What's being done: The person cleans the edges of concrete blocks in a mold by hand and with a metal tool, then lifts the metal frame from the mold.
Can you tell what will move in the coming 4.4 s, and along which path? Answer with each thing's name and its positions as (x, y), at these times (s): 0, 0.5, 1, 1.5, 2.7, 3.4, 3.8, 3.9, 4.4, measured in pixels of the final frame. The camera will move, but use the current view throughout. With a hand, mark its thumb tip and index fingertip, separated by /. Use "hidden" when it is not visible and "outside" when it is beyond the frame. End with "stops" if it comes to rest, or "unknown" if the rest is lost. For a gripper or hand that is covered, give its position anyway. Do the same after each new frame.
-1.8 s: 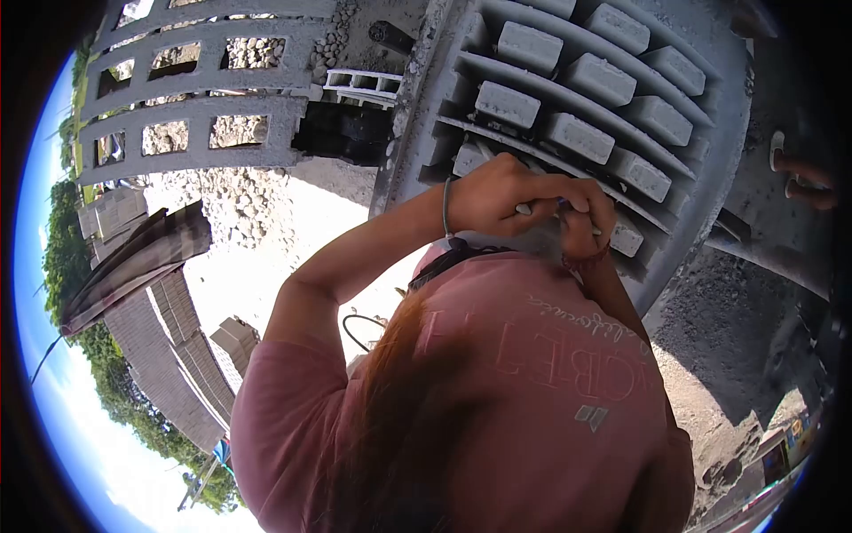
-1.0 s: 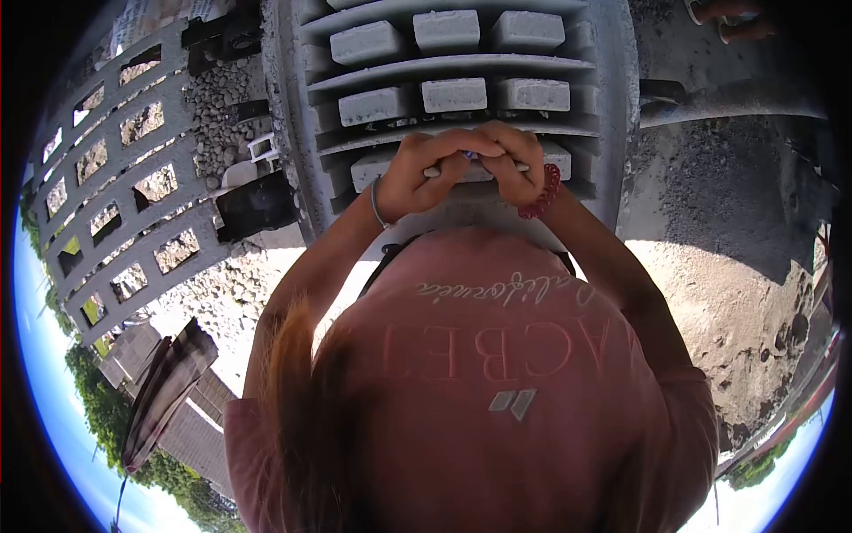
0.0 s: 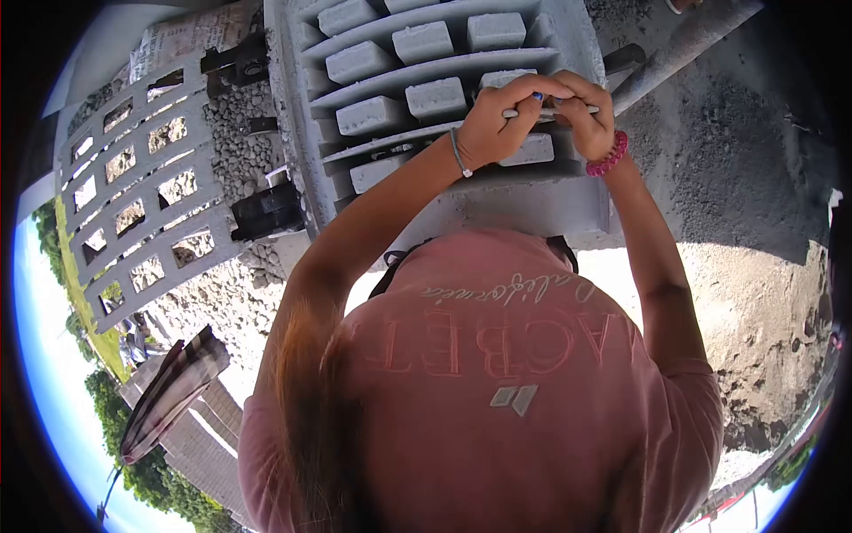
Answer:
T-handled metal scraping tool: (546, 115) (569, 149) (563, 108) (737, 201) (578, 169) (552, 175) (503, 193) (508, 238) (465, 182)
left hand: (535, 106)/(560, 103) (553, 119)/(582, 122) (550, 92)/(574, 92) (784, 112)/(779, 86) (559, 174)/(595, 163) (538, 171)/(574, 160) (482, 179)/(524, 173) (485, 208)/(536, 205) (445, 179)/(481, 166)
right hand: (561, 100)/(544, 94) (582, 134)/(569, 126) (575, 96)/(561, 90) (780, 150)/(788, 117) (591, 153)/(576, 148) (557, 156)/(546, 148) (519, 182)/(503, 176) (522, 222)/(505, 217) (479, 169)/(463, 166)

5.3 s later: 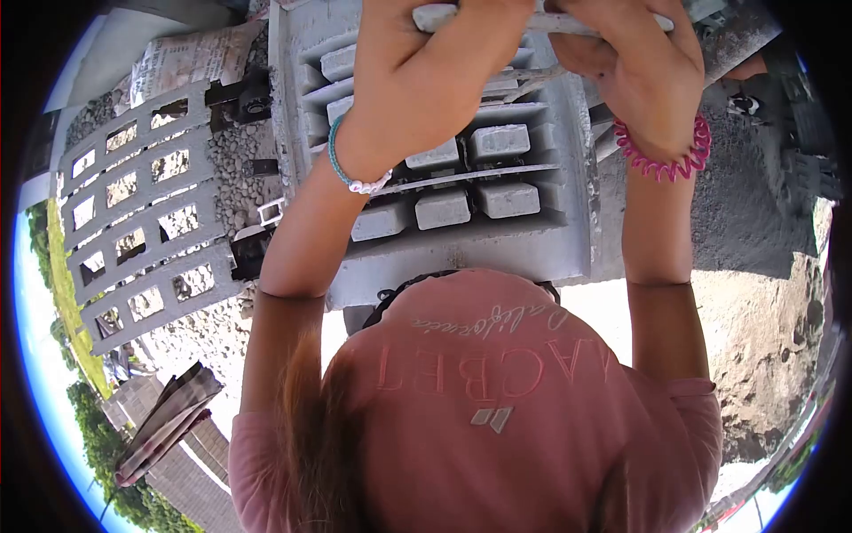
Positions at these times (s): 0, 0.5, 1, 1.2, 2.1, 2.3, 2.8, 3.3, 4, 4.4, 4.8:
T-handled metal scraping tool: (519, 80) (538, 9) (576, 52) hidden (531, 164) (475, 152) (475, 157) (461, 164) (390, 179) (363, 185) (371, 168)

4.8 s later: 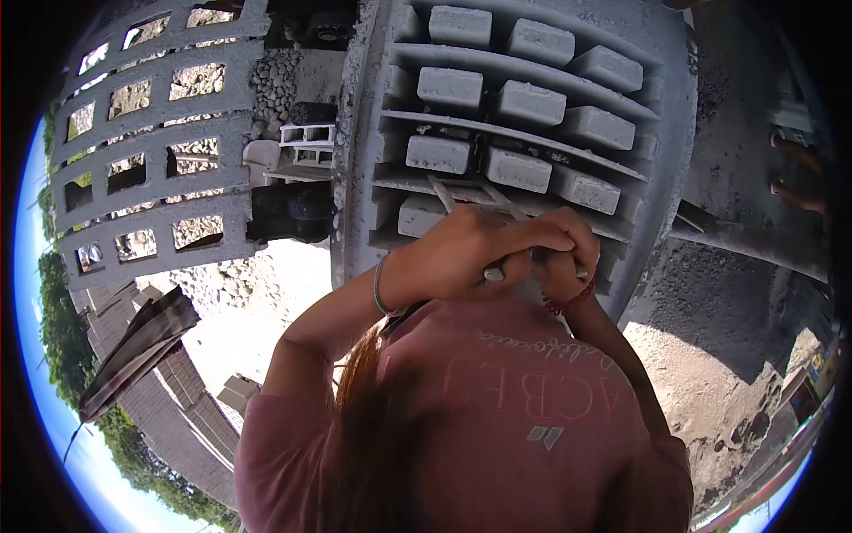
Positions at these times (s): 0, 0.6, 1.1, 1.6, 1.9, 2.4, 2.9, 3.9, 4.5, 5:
T-handled metal scraping tool: (482, 204) (506, 213) (741, 455) (775, 340) (643, 201) (619, 163) (584, 164) (556, 160) (462, 130) (485, 146)
left hand: (512, 248)/(551, 234) (507, 168)/(527, 170) unknown
right hand: (550, 237)/(531, 220) (539, 194)/(527, 175) unknown

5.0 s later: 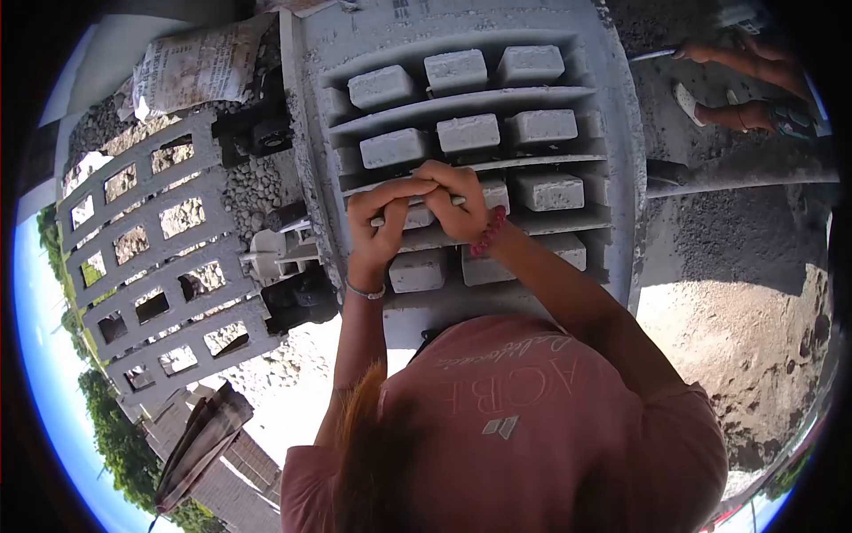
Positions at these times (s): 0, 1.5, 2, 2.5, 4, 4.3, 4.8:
T-handled metal scraping tool: (415, 211) (411, 106) (385, 126) (354, 192) (421, 170) (491, 145) (549, 132)
left hand: (399, 201)/(423, 190) outside (362, 83)/(396, 61) (344, 172)/(358, 159) (397, 146)/(398, 132) (393, 142)/(394, 134) (478, 157)/(473, 152)

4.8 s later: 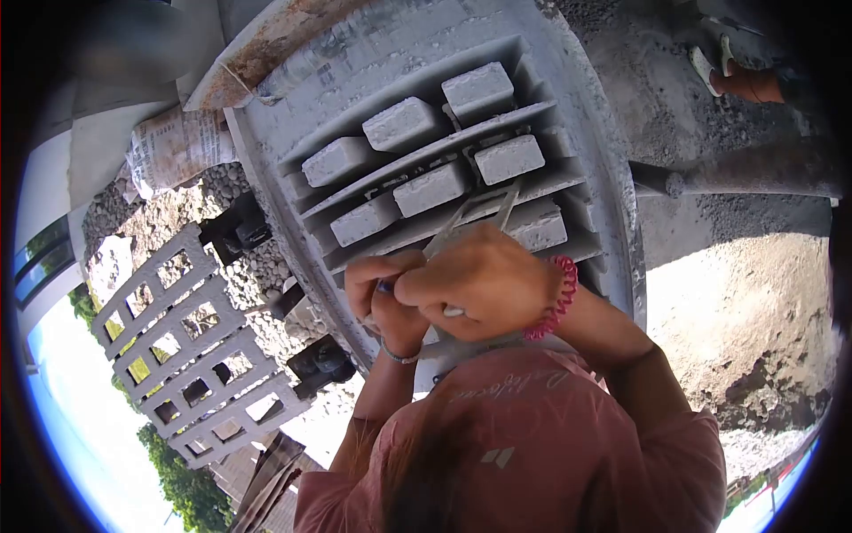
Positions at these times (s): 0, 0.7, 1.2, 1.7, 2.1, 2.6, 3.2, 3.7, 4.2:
T-handled metal scraping tool: (473, 220) (526, 194) (515, 202) (496, 219) (440, 229) (488, 192) outside outside (596, 274)
left hand: (400, 272)/(397, 263) (616, 196)/(612, 158) (620, 222)/(616, 199) (594, 278)/(595, 226) (521, 245)/(511, 192) (483, 186)/(490, 158) unknown
right hand: (431, 296)/(437, 298) (657, 173)/(652, 183) (618, 177)/(619, 176) (655, 190)/(648, 200) (570, 191)/(565, 199) (501, 165)/(501, 171) unknown

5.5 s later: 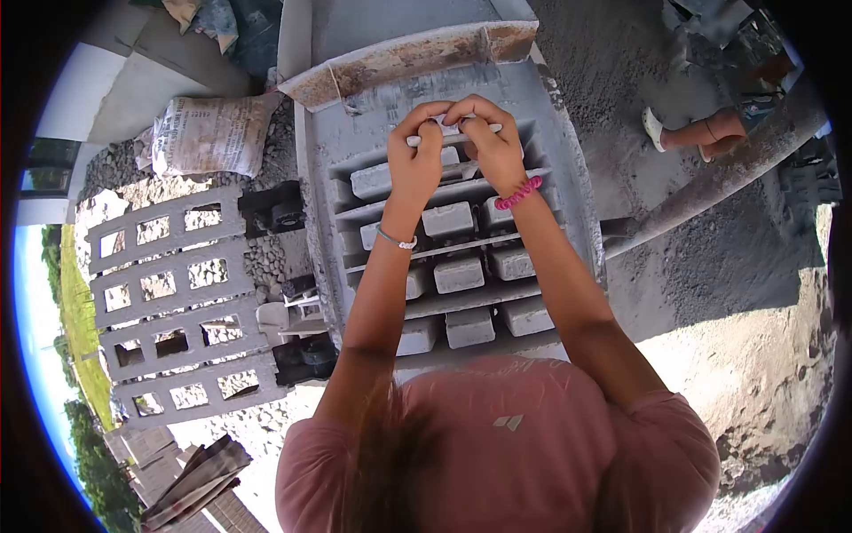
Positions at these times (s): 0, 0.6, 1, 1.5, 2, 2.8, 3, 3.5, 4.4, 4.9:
T-handled metal scraping tool: (455, 160) (371, 183) (324, 184) (377, 175) (525, 178) (524, 168) (476, 178) (380, 206) (426, 195) (526, 175)
left hand: (432, 123)/(449, 115) (339, 153)/(354, 139) (291, 157)/(299, 140) (254, 272)/(251, 244) (388, 220)/(390, 182) (508, 138)/(527, 125) (463, 154)/(481, 139) (352, 175)/(369, 157) (401, 161)/(422, 156) (510, 144)/(524, 147)
right hand: (462, 125)/(450, 131) (366, 140)/(353, 150) (323, 149)/(315, 153) (229, 228)/(217, 280) (527, 141)/(520, 114) (536, 139)/(527, 138) (486, 156)/(475, 153) (386, 172)/(368, 183) (435, 157)/(418, 168) (534, 145)/(521, 153)

